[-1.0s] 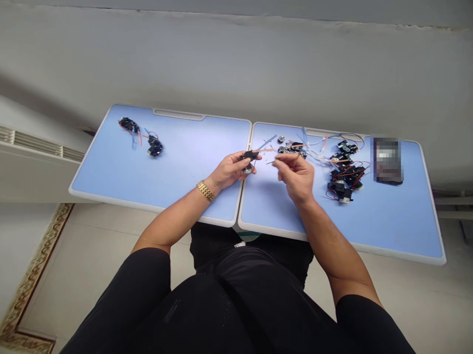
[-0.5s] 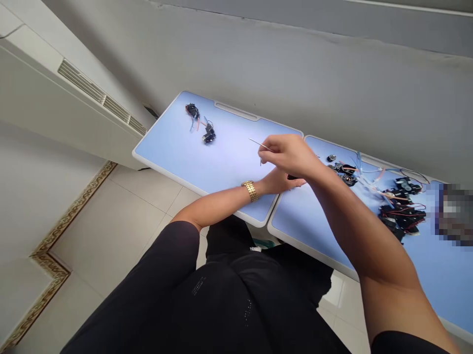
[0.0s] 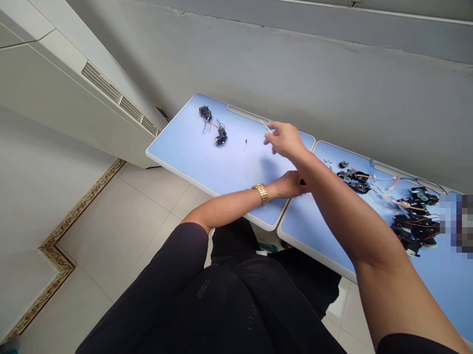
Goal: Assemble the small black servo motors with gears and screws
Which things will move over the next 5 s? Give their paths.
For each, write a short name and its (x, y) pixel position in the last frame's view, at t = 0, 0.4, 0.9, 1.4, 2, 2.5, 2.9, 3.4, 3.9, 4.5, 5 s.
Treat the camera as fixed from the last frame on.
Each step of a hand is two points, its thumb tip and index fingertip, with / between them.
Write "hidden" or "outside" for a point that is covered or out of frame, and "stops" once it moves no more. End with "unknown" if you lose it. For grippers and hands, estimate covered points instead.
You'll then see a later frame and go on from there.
black servo assembly with wires and ribbons: (302, 182) (313, 177) (325, 159) (330, 169) (329, 175) (326, 178) (328, 183) (327, 182) (327, 180) (331, 181) (333, 183)
tiny black-handled screwdriver: (245, 145) (234, 157) stops
slim metal screwdriver: (267, 126) (339, 173) hidden hidden hidden (359, 176) (360, 176) (349, 176) (346, 178) (352, 176) (355, 175)
left hand: (313, 186)/(309, 187) (320, 186)/(319, 178) (333, 166)/(326, 158) (331, 183)/(335, 166) (333, 179)/(334, 164) (329, 185)/(331, 170) (329, 191)/(334, 176) (334, 192)/(326, 176) (334, 175)/(317, 180) (330, 175)/(324, 177) (329, 178)/(318, 181)
right hand: (268, 139)/(264, 131) (347, 175)/(339, 178) (325, 182)/(324, 179) (321, 182)/(324, 181) (323, 184)/(318, 183) (337, 181)/(342, 177) (345, 178)/(341, 184) (337, 179)/(333, 184) (326, 182)/(331, 171) (333, 178)/(334, 173) (346, 175)/(330, 175)

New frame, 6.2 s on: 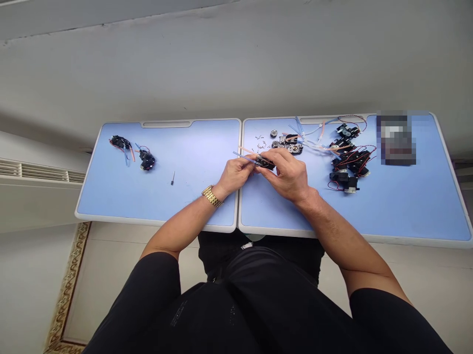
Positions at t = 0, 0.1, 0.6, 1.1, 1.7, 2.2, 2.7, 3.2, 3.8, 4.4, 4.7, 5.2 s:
left hand: (257, 164)/(261, 170) (256, 164)/(259, 172) (256, 169)/(258, 175) (252, 170)/(250, 181) (262, 171)/(264, 154) (260, 162)/(254, 162) (258, 158)/(253, 165) (256, 160)/(252, 170) (253, 160)/(253, 166) (255, 164)/(253, 169) (263, 172)/(263, 154) (260, 157)/(260, 160)
right hand: (258, 166)/(259, 158) (258, 166)/(258, 158) (257, 168)/(256, 160) (260, 167)/(256, 160) (259, 166)/(258, 157) (262, 163)/(263, 155) (258, 159)/(262, 157) (259, 158)/(261, 158) (261, 156)/(262, 161) (262, 156)/(263, 158) (260, 162)/(263, 158) (263, 155)/(262, 159)

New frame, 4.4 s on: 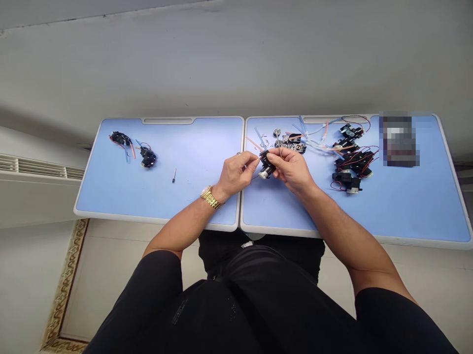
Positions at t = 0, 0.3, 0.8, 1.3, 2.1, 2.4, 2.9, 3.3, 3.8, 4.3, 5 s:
black servo assembly with wires and ribbons: (267, 163) (267, 164) (262, 162) (261, 159) (255, 155) (254, 153) (255, 156) (253, 154) (251, 151) (249, 150) (248, 156)
slim metal screwdriver: hidden hidden (274, 146) (274, 145) (274, 146) (273, 149) (272, 152) (272, 157) (273, 165) (272, 166) (280, 148)
left hand: (258, 162)/(256, 168) (266, 171)/(266, 153) (263, 156)/(263, 159) (261, 153)/(260, 157) (255, 148)/(261, 150) (255, 148)/(257, 148) (257, 155)/(258, 151) (255, 151)/(257, 150) (256, 153)/(254, 146) (247, 140)/(253, 147) (246, 142)/(252, 152)
right hand: (267, 155)/(266, 157) (263, 161)/(266, 157) (267, 153)/(265, 157) (265, 157)/(266, 154) (265, 162)/(266, 153) (265, 164)/(265, 156) (266, 163)/(266, 160) (268, 166)/(268, 167) (263, 170)/(264, 173) (264, 170)/(263, 174) (275, 161)/(277, 166)

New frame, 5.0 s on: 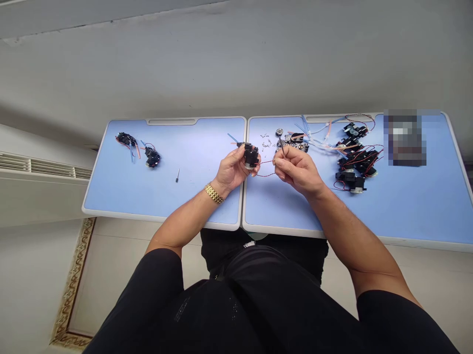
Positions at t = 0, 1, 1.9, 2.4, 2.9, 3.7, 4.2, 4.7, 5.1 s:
black servo assembly with wires and ribbons: (250, 155) (250, 146) (263, 168) (261, 165) (263, 165) (265, 166) stops
slim metal screwdriver: (282, 148) (284, 144) (291, 141) (290, 144) (289, 147) (284, 153) (275, 158) stops
left hand: (247, 142)/(254, 151) (240, 136)/(253, 140) (268, 177)/(273, 166) (272, 174)/(274, 163) (274, 175)/(272, 159) (275, 176)/(274, 160) (277, 178)/(275, 165) stops
right hand: (276, 161)/(278, 166) (275, 149)/(281, 154) (290, 146)/(286, 146) (299, 141)/(298, 145) (296, 142)/(293, 148) (286, 152)/(286, 158) (276, 156)/(281, 160) (276, 158)/(279, 163) (284, 161)/(286, 166)

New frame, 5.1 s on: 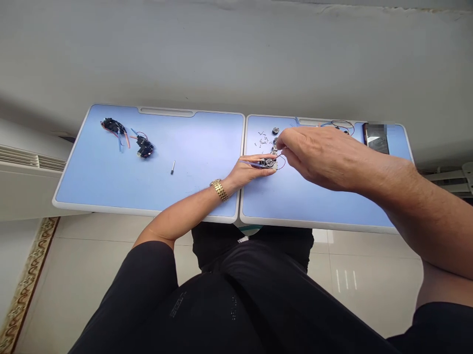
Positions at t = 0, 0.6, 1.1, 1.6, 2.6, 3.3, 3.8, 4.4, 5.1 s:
left hand: (276, 173)/(276, 158) (270, 177)/(274, 167) (271, 175)/(271, 173) (271, 175)/(274, 167) (270, 175)/(274, 166) (270, 175)/(274, 166) (270, 175)/(274, 167) (273, 175)/(275, 164) (274, 175)/(276, 162)
right hand: (287, 153)/(289, 158) (287, 163)/(287, 171) (281, 162)/(280, 169) (276, 162)/(284, 161) (281, 157)/(282, 157) (281, 159)/(279, 157) (283, 156)/(284, 161) (290, 150)/(285, 153) (291, 157)/(283, 152)

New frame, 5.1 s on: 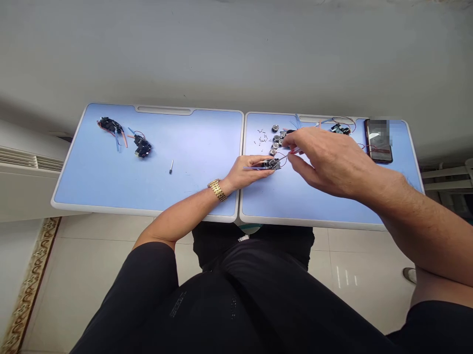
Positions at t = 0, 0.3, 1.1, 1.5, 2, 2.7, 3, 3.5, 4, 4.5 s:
slim metal screwdriver: (287, 154) (288, 153) (287, 155) (289, 153) (297, 154) (275, 133) (272, 152) (285, 148) (278, 150) (272, 151)
small round metal gear piece: hidden hidden hidden hidden (271, 159) (269, 158) (269, 159) (280, 152) (277, 153) (272, 156)
right hand: (290, 155)/(282, 150) (293, 156)/(281, 150) (291, 156)/(282, 150) (297, 151)/(292, 156) (292, 157)/(303, 154) (281, 156)/(281, 154) (274, 163)/(268, 155) (281, 159)/(278, 153) (279, 157)/(277, 152) (272, 158)/(270, 156)

